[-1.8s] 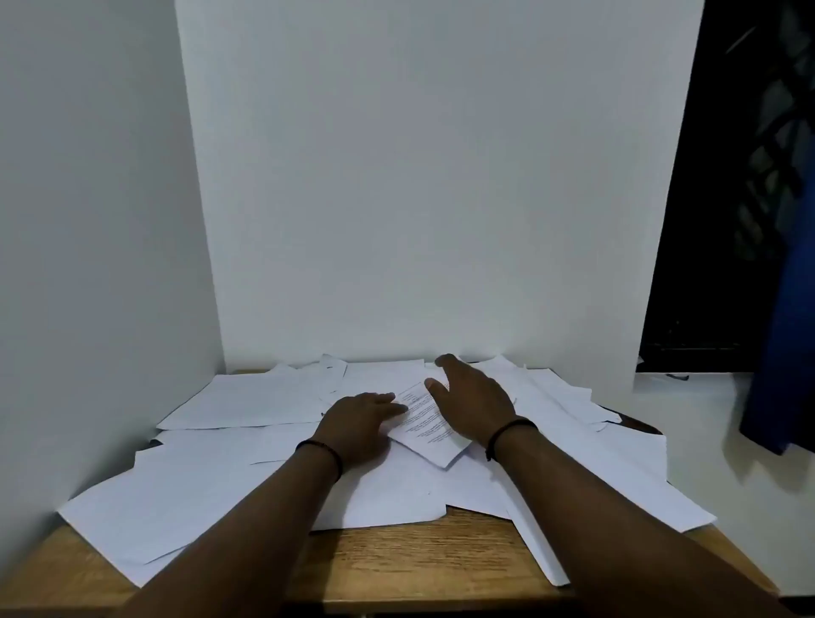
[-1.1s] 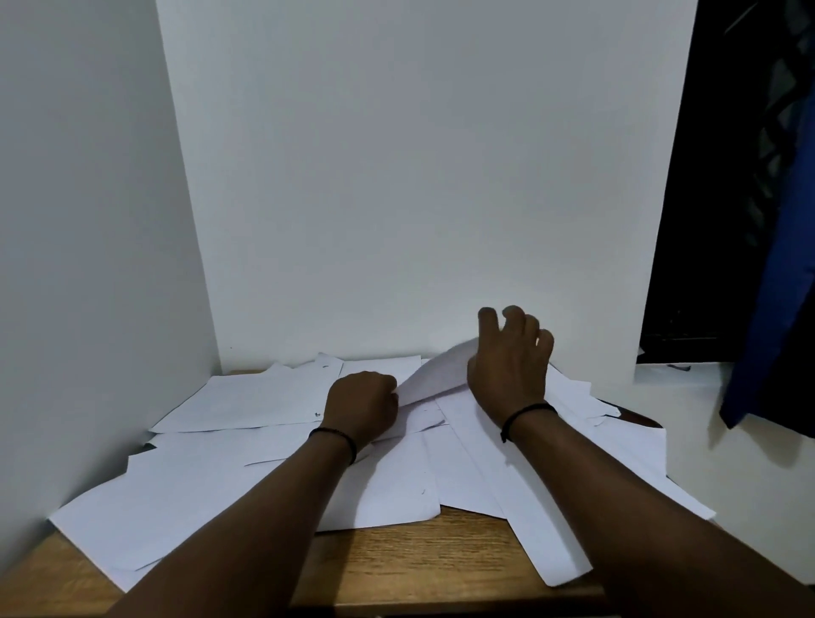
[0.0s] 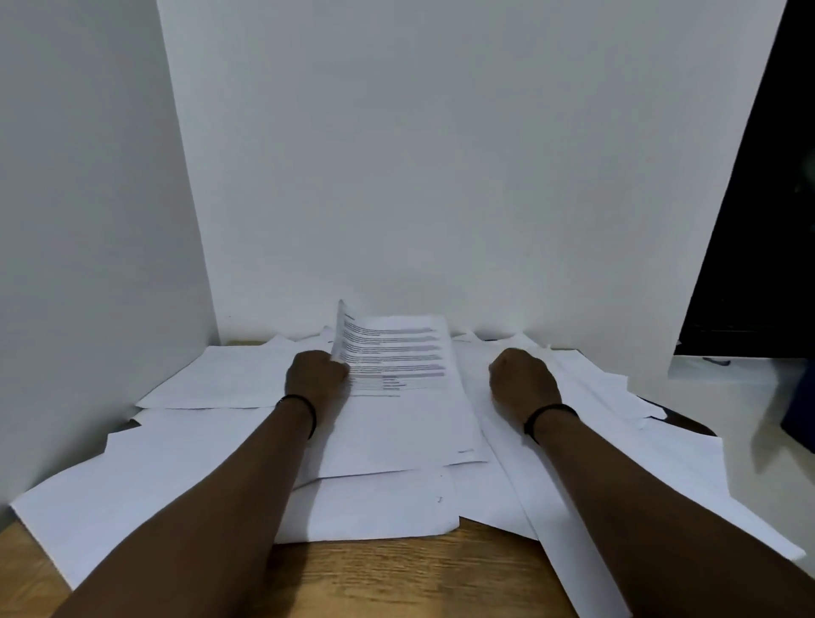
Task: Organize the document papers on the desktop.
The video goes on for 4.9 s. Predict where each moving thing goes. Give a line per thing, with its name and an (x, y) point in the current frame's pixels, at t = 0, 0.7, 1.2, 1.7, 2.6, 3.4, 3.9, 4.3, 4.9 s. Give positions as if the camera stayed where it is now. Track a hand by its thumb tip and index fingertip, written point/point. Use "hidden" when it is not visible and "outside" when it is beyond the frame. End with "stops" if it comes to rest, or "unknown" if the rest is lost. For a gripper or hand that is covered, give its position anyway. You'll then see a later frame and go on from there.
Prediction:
printed white paper sheet: (397, 392) (405, 392) (376, 452) hidden hidden hidden hidden hidden hidden
printed white paper sheet: (541, 491) (512, 426) (415, 353) (416, 416) (423, 410) (410, 433) stops
printed white paper sheet: (229, 377) (229, 377) (229, 377) (229, 377) (256, 377) (385, 369) (412, 360) (425, 312) (407, 357)
left hand: (339, 367)/(340, 378) (354, 364)/(348, 380) (358, 341)/(369, 352) (374, 381)/(379, 371) (331, 384)/(313, 384) (364, 329)/(351, 301) (419, 342)/(407, 296) (369, 338)/(374, 346) (345, 358)/(319, 370)
right hand: (492, 363)/(497, 377) (477, 310)/(477, 314) (508, 300)/(503, 297) (457, 338)/(483, 335) (480, 352)/(468, 348) (418, 367)/(428, 317) (413, 346)/(421, 336) (454, 302)/(509, 280) (459, 346)/(477, 336)

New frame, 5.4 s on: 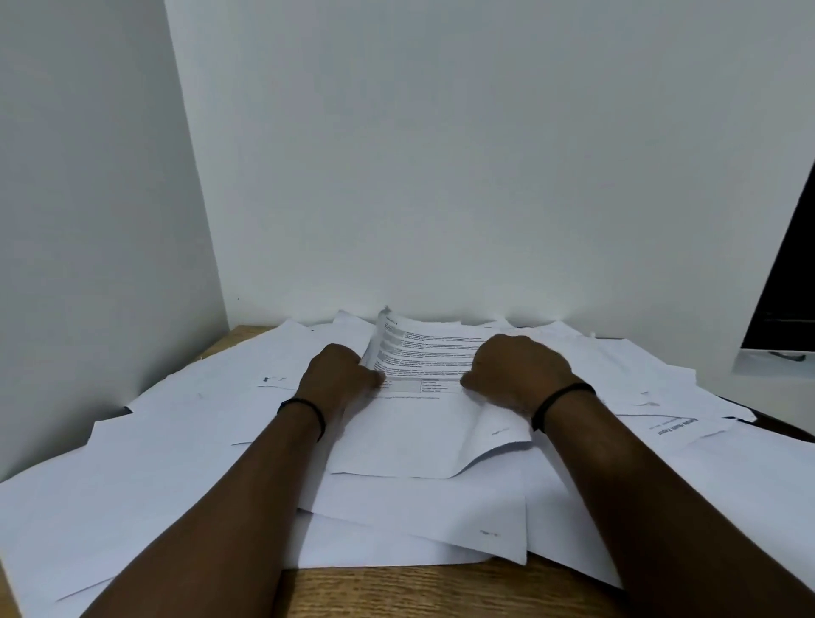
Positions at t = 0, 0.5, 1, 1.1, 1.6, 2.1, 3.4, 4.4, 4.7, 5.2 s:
printed white paper sheet: (427, 503) (437, 466) (450, 461) (450, 461) (431, 456) (459, 475) stops
printed white paper sheet: (423, 395) (430, 331) (455, 379) (451, 377) (444, 355) (484, 450) stops
printed white paper sheet: hidden hidden (327, 372) (325, 371) (339, 361) (275, 287) (433, 360) (462, 373) stops
printed white paper sheet: hidden hidden hidden hidden hidden hidden (275, 381) (281, 379) (267, 373) (289, 335)
left hand: (380, 377)/(352, 378) (374, 323)/(386, 327) (378, 392)/(364, 363) (365, 380)/(367, 370) (322, 345)/(338, 344) (337, 291)/(347, 286) (380, 359)/(365, 355) (371, 388)/(313, 369) (344, 383)/(287, 362) (262, 356)/(256, 336)
right hand: (475, 375)/(486, 378) (470, 322)/(491, 327) (524, 358)/(531, 327) (506, 350)/(507, 331) (398, 410)/(404, 386) (370, 366)/(370, 334) (437, 358)/(450, 358) (426, 356)/(452, 371) (424, 364)/(450, 376) (426, 361)/(445, 373)

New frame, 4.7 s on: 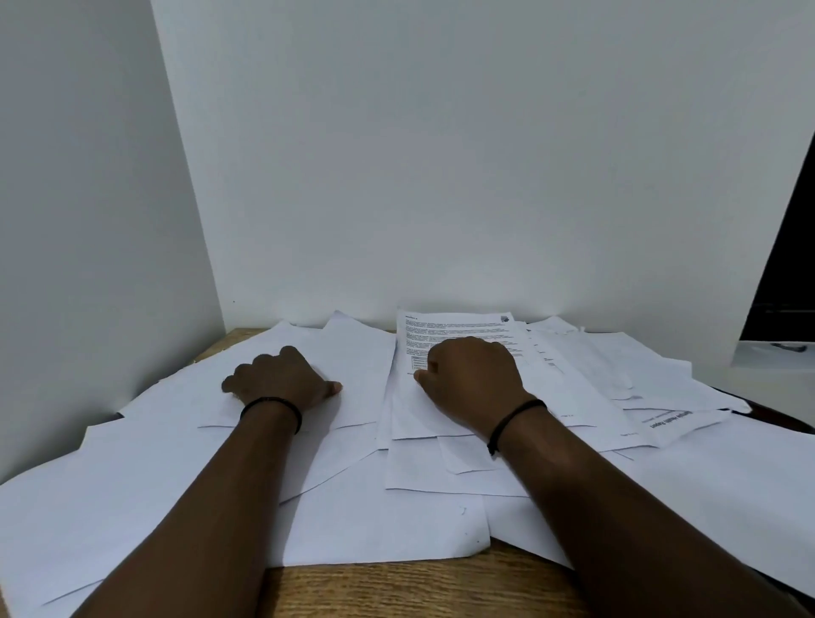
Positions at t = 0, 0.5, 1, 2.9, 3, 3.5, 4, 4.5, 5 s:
printed white paper sheet: (261, 376) (282, 337) (398, 325) (382, 260) (411, 249) (403, 277) (402, 339) (464, 367) (486, 363)
torn paper with title: hidden hidden hidden hidden hidden hidden hidden (274, 377) (253, 388)
left hand: (339, 384)/(282, 364) (256, 358)/(249, 339) (346, 286)/(362, 280) (361, 328)/(359, 311) (408, 333)/(400, 289) (390, 317)/(379, 295) (329, 287)/(340, 280) (406, 353)/(391, 348) (359, 373)/(315, 365)
right hand: (418, 363)/(444, 374) (420, 360)/(439, 371) (411, 331)/(470, 259) (463, 320)/(453, 292) (475, 310)/(467, 285) (416, 344)/(391, 322) (441, 300)/(486, 264) (518, 354)/(516, 331) (460, 363)/(443, 356)

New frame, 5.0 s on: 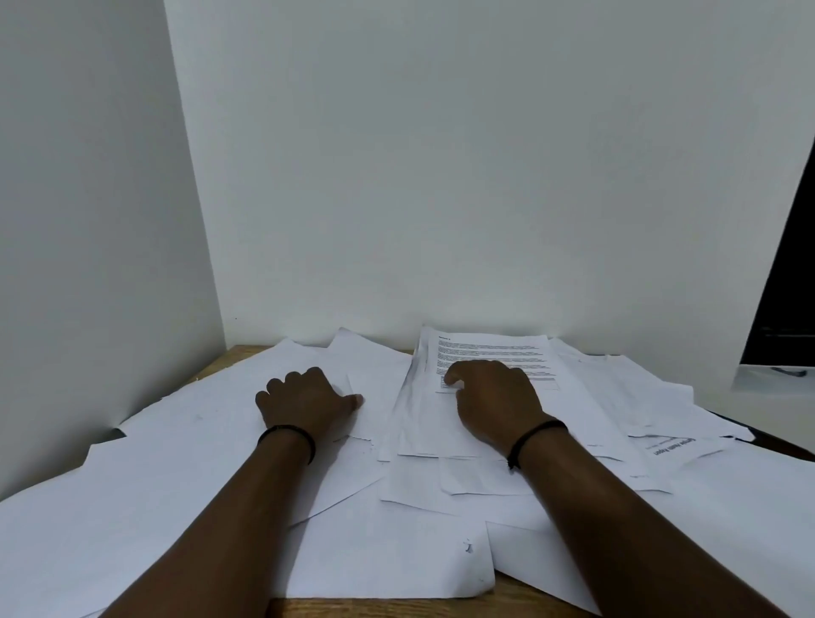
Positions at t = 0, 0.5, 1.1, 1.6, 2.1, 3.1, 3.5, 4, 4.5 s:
printed white paper sheet: (490, 389) (508, 390) stops
torn paper with title: (255, 408) (227, 413) (386, 325) (432, 311) (446, 281) (464, 399) (536, 401) (543, 399) (543, 399)
stapled white paper: (385, 542) (385, 542) (385, 542) (385, 542) (385, 542) (385, 542) (385, 542) (385, 542) (371, 522)
left hand: (361, 394)/(317, 385) (309, 361)/(294, 363) (371, 284)/(363, 288) (339, 265)/(379, 256) (290, 281)/(298, 299) (381, 369)/(351, 380) (403, 368)/(398, 396) (358, 401)/(318, 394) (355, 426)/(327, 413)
right hand: (462, 386)/(445, 378) (418, 374)/(416, 378) (351, 404)/(362, 324) (382, 353)/(391, 312) (508, 302)/(522, 281) (414, 368)/(432, 366) (452, 388)/(472, 385) (447, 380)/(447, 359) (416, 392)/(425, 384)

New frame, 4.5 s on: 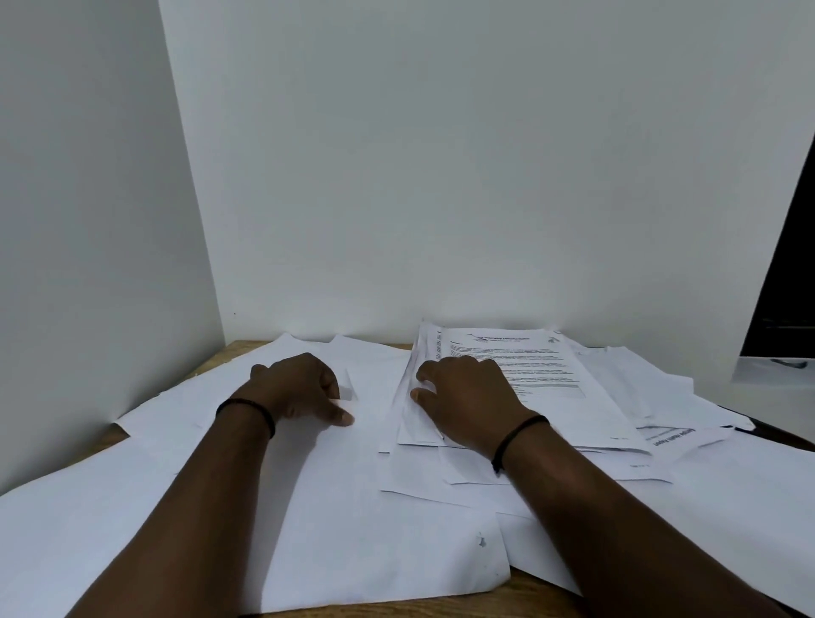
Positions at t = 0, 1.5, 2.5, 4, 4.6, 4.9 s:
stapled white paper: (363, 510) (451, 349) (485, 391) (463, 417) stops
printed white paper sheet: hidden (282, 399) (282, 399) (327, 353) (411, 263) (435, 310)
left hand: (353, 419)/(325, 406) (439, 354)/(434, 357) (402, 349)/(406, 381) (292, 309)/(287, 322) (335, 299)/(286, 286) (348, 316)/(337, 325)
right hand: (414, 385)/(423, 377) (497, 330)/(496, 321) (419, 369)/(440, 369) (375, 380)/(389, 320) (459, 300)/(462, 287) (492, 308)/(514, 309)

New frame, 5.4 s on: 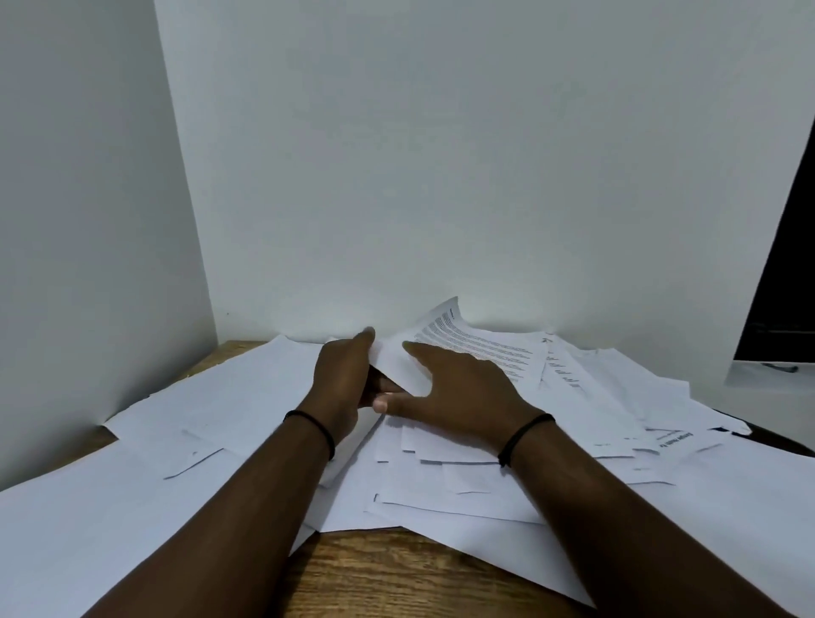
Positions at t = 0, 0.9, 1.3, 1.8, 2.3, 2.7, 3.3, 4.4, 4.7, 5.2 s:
printed white paper sheet: (465, 363) (479, 381) (539, 386) (539, 386) (539, 386) (539, 386) (539, 386) hidden hidden hidden
printed white paper sheet: (350, 433) (352, 398) (360, 402) (355, 246) (396, 333) (390, 318) (396, 324) (453, 383) (454, 384) (475, 390)
white paper sheet: hidden hidden hidden hidden (207, 400) (207, 400) (207, 400) (207, 400) (233, 400) (242, 403)
left hand: (367, 332)/(380, 357) (402, 403)/(350, 402) (355, 381)/(349, 387) (275, 279)/(283, 279) (319, 331)/(326, 333) (299, 299)/(314, 298) (348, 333)/(355, 335) (356, 369)/(332, 360) (338, 389)/(317, 385) (321, 389)/(306, 378)
right hand: (378, 393)/(405, 344) (414, 356)/(470, 389) (416, 358)/(467, 386) (418, 331)/(446, 295) (467, 331)/(435, 309) (479, 330)/(457, 300) (390, 367)/(377, 347) (523, 355)/(509, 352) (440, 366)/(442, 355) (443, 370)/(466, 387)

